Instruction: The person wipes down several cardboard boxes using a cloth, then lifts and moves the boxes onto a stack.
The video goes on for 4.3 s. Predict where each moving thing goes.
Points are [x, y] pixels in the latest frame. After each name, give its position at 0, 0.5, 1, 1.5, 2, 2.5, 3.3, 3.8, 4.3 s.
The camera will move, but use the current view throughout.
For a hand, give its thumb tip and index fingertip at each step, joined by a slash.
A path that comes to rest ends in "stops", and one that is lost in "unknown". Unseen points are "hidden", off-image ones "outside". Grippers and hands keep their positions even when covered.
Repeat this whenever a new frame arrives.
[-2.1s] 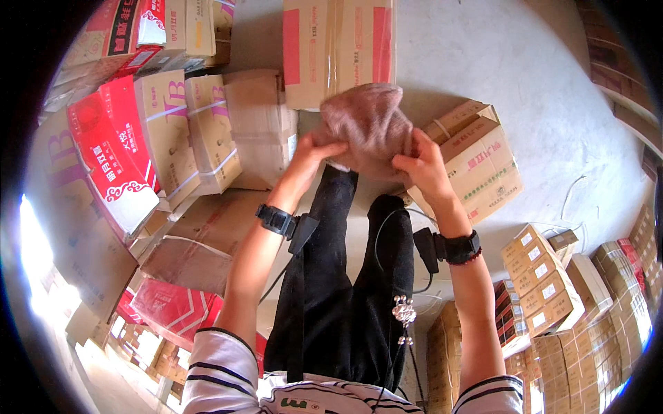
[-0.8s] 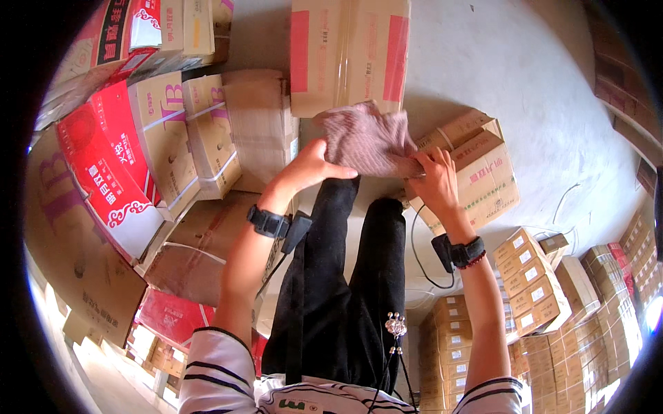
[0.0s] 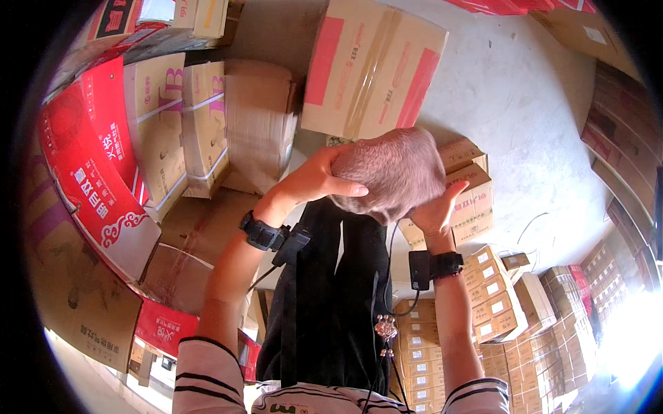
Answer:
pinkish-brown cloth: [390, 174] [436, 116] [365, 27] [349, 17] [397, 26] [432, 39] [439, 66] [408, 135] [332, 153]
left hand: [366, 195]/[378, 157] [331, 115]/[311, 90] [334, 92]/[322, 58] [335, 95]/[328, 59] [335, 90]/[325, 50] [334, 88]/[329, 48] [424, 72]/[433, 62] [393, 143]/[398, 139] [322, 172]/[320, 157]
right hand: [463, 180]/[410, 158] [445, 120]/[450, 113] [354, 57]/[352, 27] [354, 18]/outside [404, 19]/[407, 3] [440, 39]/[461, 28] [434, 70]/[449, 71] [403, 145]/[425, 139] [339, 162]/[349, 138]

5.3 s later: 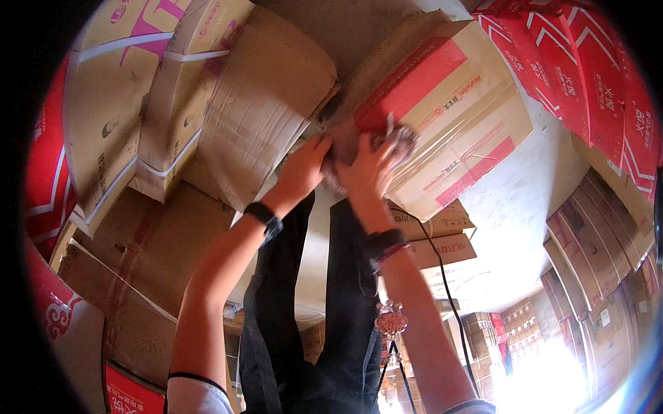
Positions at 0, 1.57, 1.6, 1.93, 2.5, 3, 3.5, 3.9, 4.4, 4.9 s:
pinkish-brown cloth: [365, 147] [355, 171] [354, 171] [317, 233] [374, 201] [440, 213] [483, 224] [488, 209] [480, 196] [550, 118]
cardboard box with red stripes: [440, 122] [440, 122] [440, 122] [440, 122] [442, 134] [454, 127] [457, 116] [474, 130] [486, 129] [492, 130]
left hand: [324, 163]/[332, 141] [340, 214]/[334, 209] [341, 219]/[334, 213] [300, 232]/[304, 222] [401, 159]/[382, 131] [387, 144]/[371, 118] [413, 152]/[429, 91] [494, 130]/[538, 99] [488, 130]/[533, 96] [484, 132]/[530, 95]
right hand: [339, 161]/[364, 136] [338, 189]/[345, 176] [339, 193]/[345, 180] [322, 226]/[326, 222] [384, 214]/[370, 195] [449, 214]/[443, 198] [484, 238]/[479, 221] [490, 220]/[484, 209] [488, 193]/[478, 188] [564, 117]/[556, 109]

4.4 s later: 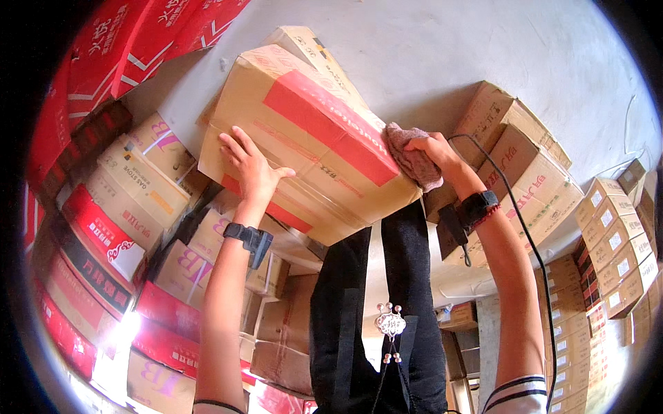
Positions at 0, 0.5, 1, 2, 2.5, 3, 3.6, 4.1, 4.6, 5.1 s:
pinkish-brown cloth: [411, 156] [270, 50] [451, 104] [217, 96] [235, 167] [271, 68] [477, 235] [422, 109] [404, 113] [400, 110]
cardboard box with red stripes: [306, 147] [303, 151] [315, 155] [336, 161] [360, 158] [340, 155] [325, 168] [341, 164] [350, 162] [338, 172]
right hand: [409, 146]/[407, 148] [255, 29]/[255, 38] [448, 86]/[441, 88] [200, 97]/[209, 95] [223, 172]/[225, 172] [259, 72]/[257, 68] [468, 166]/[468, 152] [438, 86]/[418, 87] [413, 95]/[390, 100] [399, 99]/[378, 100]

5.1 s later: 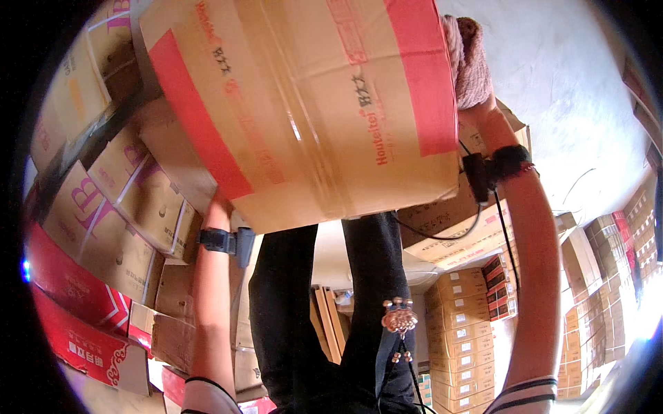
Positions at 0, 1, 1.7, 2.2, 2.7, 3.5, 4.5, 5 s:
pinkish-brown cloth: [466, 62] [467, 61] [487, 85] [535, 338] [519, 318] [526, 296] outside [193, 2]
cardboard box with red stripes: [306, 103] [290, 87] [228, 80] [508, 270] [495, 258] [490, 243] [467, 252] [467, 252]
right hand: [475, 52]/[448, 39] [478, 39]/[448, 28] [511, 72]/[476, 48] [546, 326]/[554, 305] [529, 305]/[532, 298] [541, 301]/[536, 290] outside [178, 3]/outside

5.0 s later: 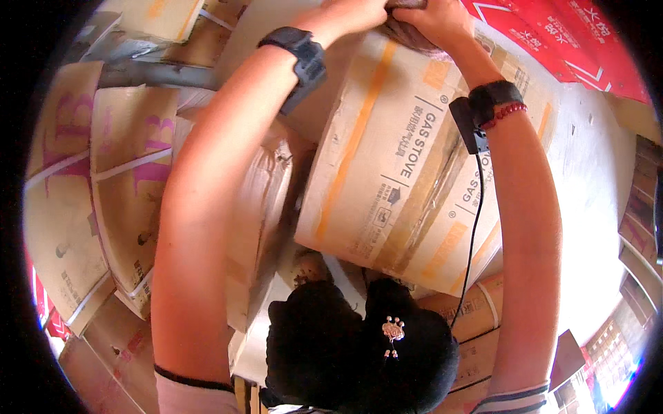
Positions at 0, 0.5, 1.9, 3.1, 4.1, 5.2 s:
pinkish-brown cloth: [412, 29] [400, 73] [336, 219] [529, 218] [541, 101] [545, 74]
left hand: outside [365, 84]/[366, 67] [320, 278]/[329, 236] [352, 171]/[391, 121] [340, 115]/[404, 49] [344, 126]/[397, 60]
right hand: [396, 10]/outside [371, 100]/[375, 64] [342, 272]/[330, 253] [512, 242]/[519, 224] [538, 106]/[548, 94] [541, 86]/[542, 68]

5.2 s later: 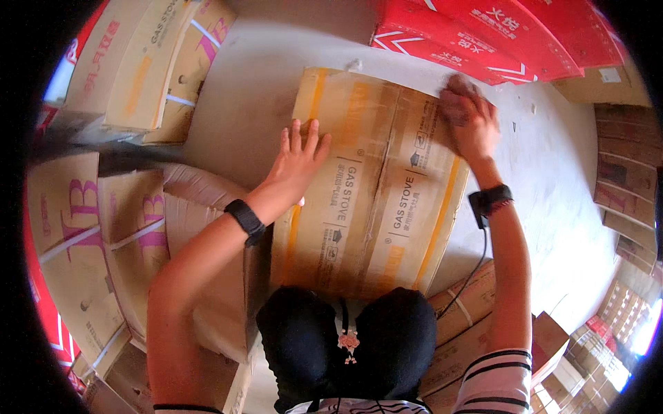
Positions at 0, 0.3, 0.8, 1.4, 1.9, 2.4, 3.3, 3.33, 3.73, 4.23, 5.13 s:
pinkish-brown cloth: [460, 101] [504, 125] [341, 83] [496, 134] [462, 120] [413, 224] [447, 257] [445, 258] [448, 239] [376, 161] [319, 161]
gas stove carton with yellow stripes: [373, 186] [373, 186] [373, 186] [373, 186] [373, 186] [373, 186] [362, 233] [360, 233] [370, 225] [386, 235] [385, 250]
left hand: [296, 199]/[325, 137] [302, 191]/[330, 137] [301, 184]/[329, 134] [297, 185]/[327, 133] [297, 193]/[328, 134] [294, 188]/[329, 129] [292, 273]/[286, 280] [293, 274]/[287, 280] [312, 289]/[309, 288] [352, 322]/[351, 322] [336, 208]/[331, 180]
right hand: [458, 114]/[456, 97] [503, 126]/[499, 112] [323, 99]/[316, 87] [484, 135]/[484, 126] [463, 123]/[455, 103] [418, 248]/[409, 237] [454, 263]/[449, 238] [454, 265]/[450, 241] [457, 248]/[456, 221] [380, 163]/[372, 132] [321, 182]/[313, 170]

